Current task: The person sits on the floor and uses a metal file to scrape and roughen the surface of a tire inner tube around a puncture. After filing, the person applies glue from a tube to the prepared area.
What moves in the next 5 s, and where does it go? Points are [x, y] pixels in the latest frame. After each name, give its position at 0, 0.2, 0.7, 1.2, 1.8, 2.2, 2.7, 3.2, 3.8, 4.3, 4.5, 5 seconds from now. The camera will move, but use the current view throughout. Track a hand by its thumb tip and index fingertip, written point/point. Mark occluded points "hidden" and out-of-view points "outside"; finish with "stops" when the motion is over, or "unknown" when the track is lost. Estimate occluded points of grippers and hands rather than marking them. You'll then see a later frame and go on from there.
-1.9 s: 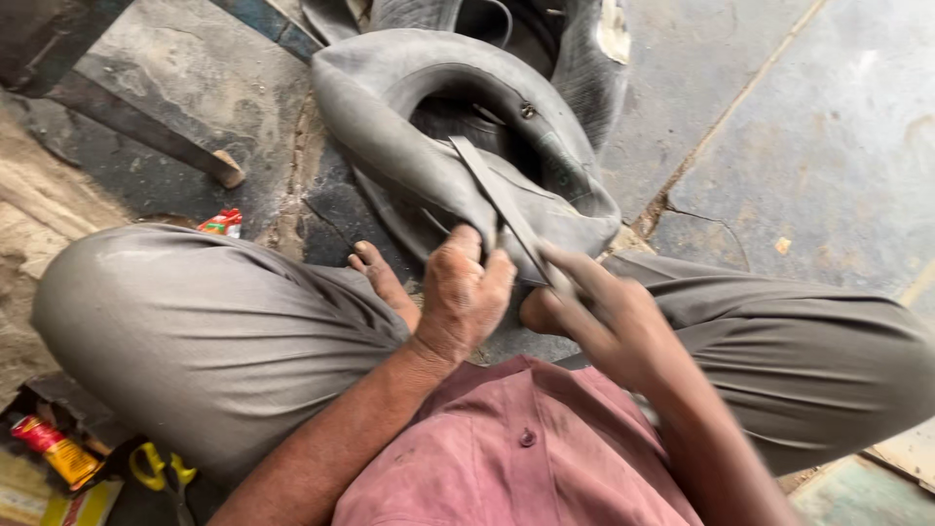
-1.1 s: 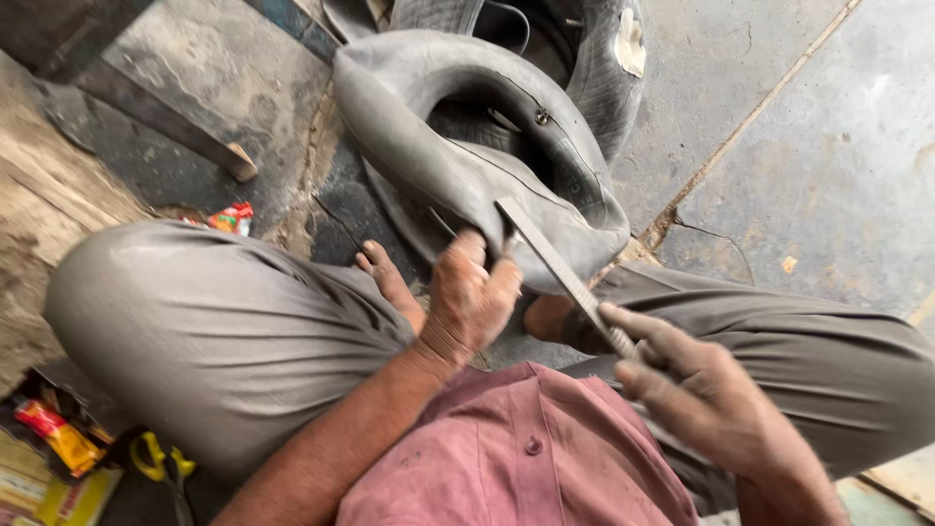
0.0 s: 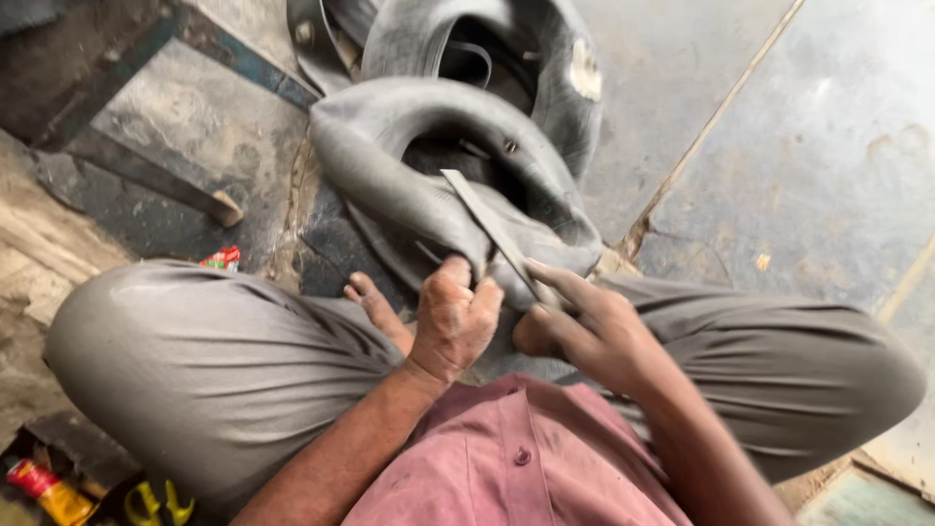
flat metal file: [500, 238] [534, 261] [536, 271] [532, 276] [533, 288] [547, 283] [530, 289] [531, 297] [507, 261] [510, 244] [512, 248] [554, 244]
left hand: [491, 275]/[480, 284] [488, 274]/[477, 279] [487, 280]/[481, 279] [481, 280]/[475, 289] [484, 283]/[480, 299] [487, 276]/[487, 298] [486, 271]/[494, 283] [488, 270]/[496, 277] [490, 274]/[486, 285] [453, 231]/[468, 271] [432, 227]/[460, 266] [449, 220]/[485, 239]
right hand: [549, 320]/[540, 271] [569, 328]/[558, 274] [574, 347]/[564, 295] [577, 347]/[562, 298] [576, 360]/[562, 306] [583, 355]/[572, 303] [573, 370]/[562, 312] [574, 373]/[564, 312] [548, 343]/[542, 288] [527, 294]/[515, 266] [519, 297]/[510, 265] [550, 291]/[541, 250]

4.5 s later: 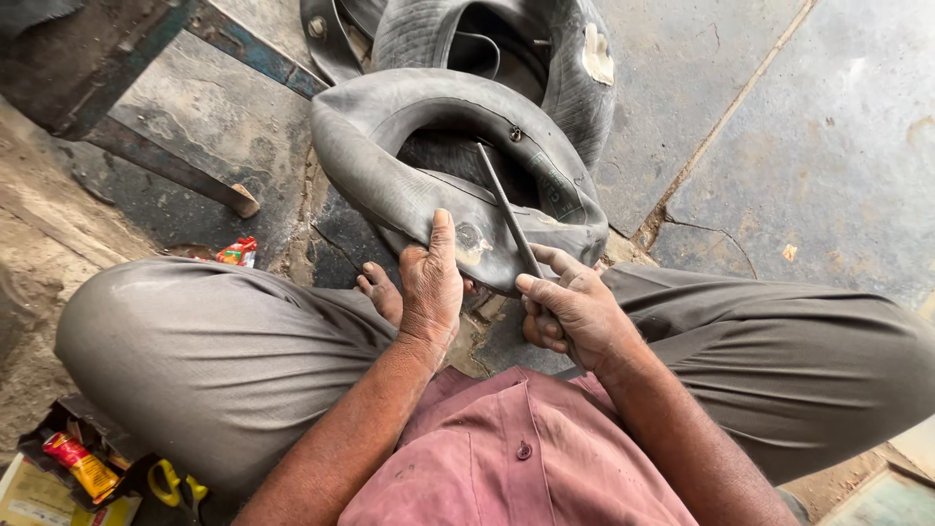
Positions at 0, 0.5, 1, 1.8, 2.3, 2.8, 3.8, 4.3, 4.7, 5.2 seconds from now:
grey rubber inner tube: [446, 197] [448, 189] [448, 173] [454, 182] [448, 178] [437, 179] stops
flat metal file: [519, 234] [559, 228] [555, 222] [559, 212] [540, 188] [503, 200] stops
left hand: [438, 214]/[468, 253] [452, 204]/[489, 224] [454, 206]/[477, 228] [515, 271]/[499, 247] [507, 261]/[481, 239] [497, 243]/[495, 233] [488, 240]/[488, 233] [494, 237]/[490, 235] [498, 241]/[491, 243] [504, 240]/[497, 250]
right hand: [525, 282]/[517, 251] [554, 275]/[548, 235] [552, 265]/[543, 234] [552, 257]/[547, 233] [552, 280]/[569, 211] [553, 285]/[551, 234] [549, 284]/[546, 234] [550, 286]/[549, 238] [545, 292]/[544, 242] [553, 292]/[553, 241]

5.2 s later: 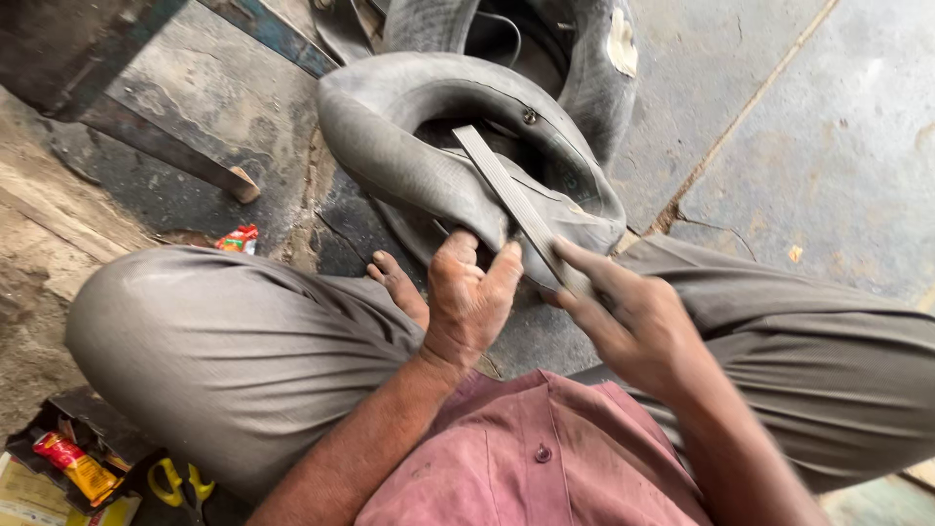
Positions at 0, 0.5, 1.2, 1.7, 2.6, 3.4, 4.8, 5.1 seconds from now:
flat metal file: [519, 209] [524, 219] [545, 252] [533, 238] [548, 268] [563, 252] [547, 240] [519, 222]
left hand: [519, 246]/[511, 257] [512, 242]/[508, 236] [518, 246]/[502, 250] [516, 246]/[508, 258] [515, 250]/[518, 262] [515, 254]/[517, 261] [508, 258]/[493, 277] [506, 257]/[489, 279]
right hand: [575, 308]/[574, 251] [578, 315]/[574, 260] [597, 346]/[592, 284] [584, 336]/[577, 275] [601, 357]/[591, 293] [608, 343]/[598, 284] [594, 328]/[584, 268] [565, 312]/[560, 254]

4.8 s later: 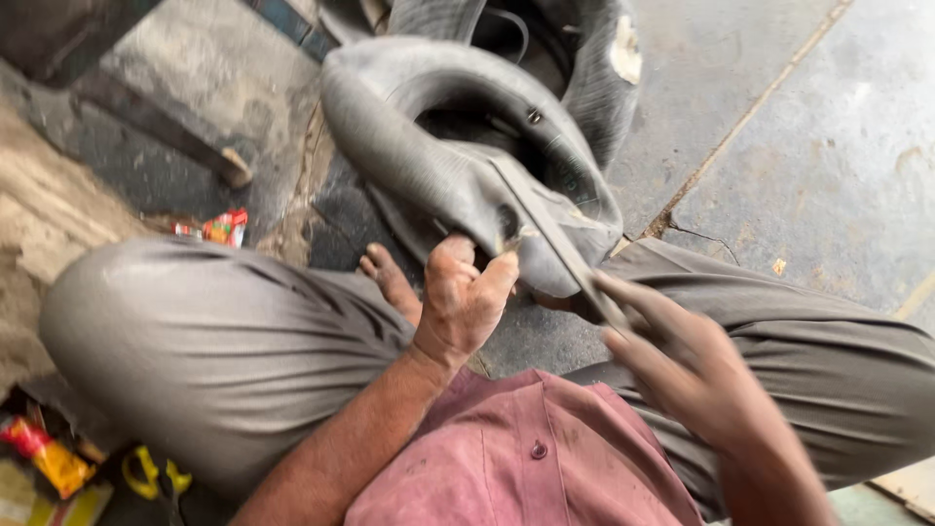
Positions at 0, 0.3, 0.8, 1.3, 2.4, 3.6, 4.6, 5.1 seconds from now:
flat metal file: [555, 240] [528, 220] [522, 213] [526, 208] [561, 244] [525, 216] [525, 208] [521, 204]
right hand: [600, 328]/[590, 268] [572, 312]/[566, 254] [567, 308]/[564, 247] [570, 302]/[570, 242] [601, 346]/[601, 284] [568, 304]/[564, 245] [576, 300]/[567, 246] [569, 292]/[561, 242]

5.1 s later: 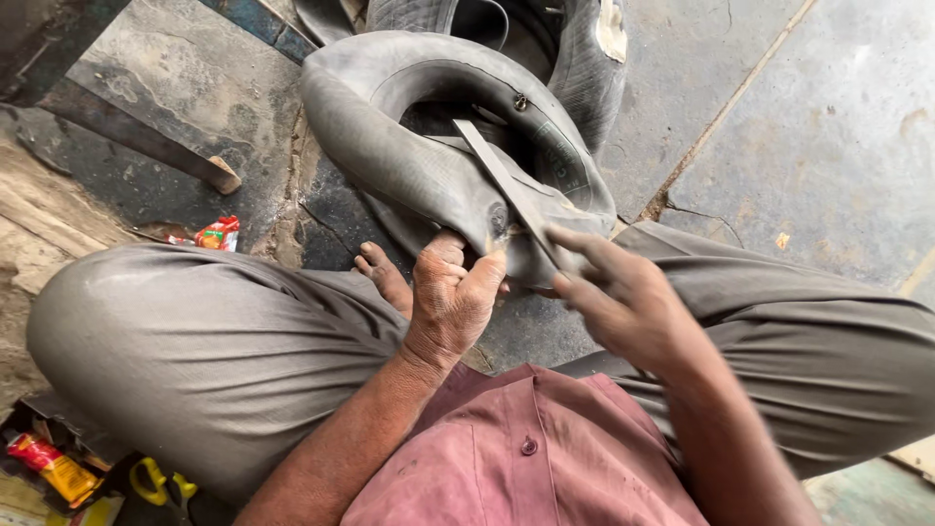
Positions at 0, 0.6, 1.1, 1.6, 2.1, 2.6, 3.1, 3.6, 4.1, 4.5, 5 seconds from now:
flat metal file: [517, 200] [563, 252] [560, 270] [549, 268] [545, 267] [534, 259] [535, 248] [524, 233] [522, 226] [538, 258] [532, 251]
left hand: [502, 252]/[504, 261] [506, 255]/[512, 268] [510, 257]/[514, 272] [506, 251]/[497, 267] [506, 249]/[487, 266] [502, 249]/[486, 267] [505, 254]/[490, 268] [504, 254]/[490, 268] [504, 260]/[493, 269] [498, 257]/[494, 279] [493, 255]/[498, 271]
right hand: [567, 288]/[559, 238] [606, 346]/[595, 284] [605, 358]/[596, 295] [594, 354]/[586, 286] [587, 350]/[580, 287] [578, 349]/[570, 284] [581, 338]/[575, 278] [572, 325]/[564, 266] [572, 318]/[564, 259] [591, 349]/[582, 289] [588, 346]/[574, 283]

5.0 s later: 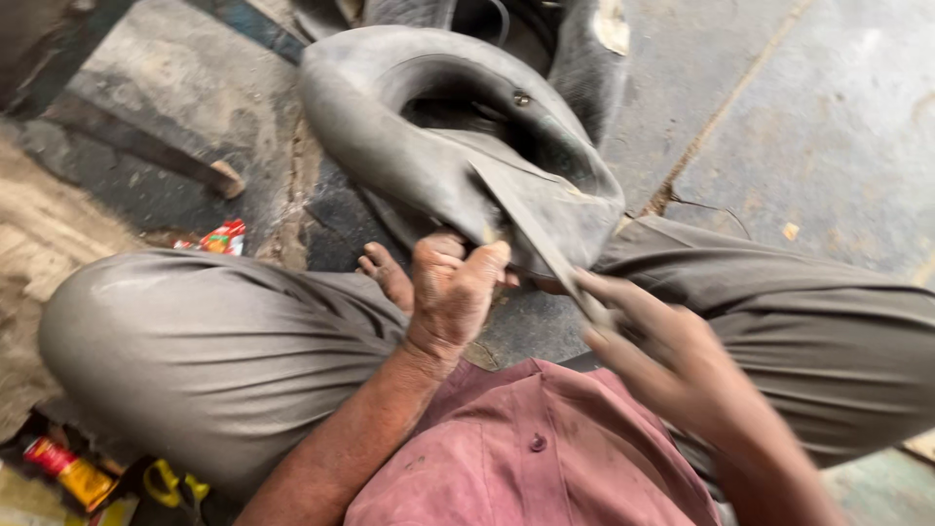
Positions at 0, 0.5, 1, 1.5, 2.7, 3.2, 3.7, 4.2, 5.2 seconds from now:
grey rubber inner tube: [441, 164] [446, 161] [445, 159] [443, 161] [450, 165] [441, 165] [463, 138] [464, 146] [447, 145]
flat metal file: [539, 240] [536, 235] [527, 221] [514, 214] [590, 197] [584, 209] [580, 165] [551, 171] [536, 191]
left hand: [500, 245]/[505, 261] [501, 239]/[510, 254] [504, 233]/[509, 243] [503, 235]/[505, 254] [495, 217]/[484, 230] [495, 223]/[489, 223] [504, 218]/[504, 210] [499, 218]/[503, 221] [518, 215]/[515, 236]
right hand: [598, 335]/[583, 272] [586, 336]/[577, 273] [574, 322]/[570, 260] [563, 314]/[558, 251] [583, 249]/[602, 174] [598, 247]/[582, 214] [607, 224]/[573, 196] [576, 238]/[566, 196] [583, 279]/[582, 209]

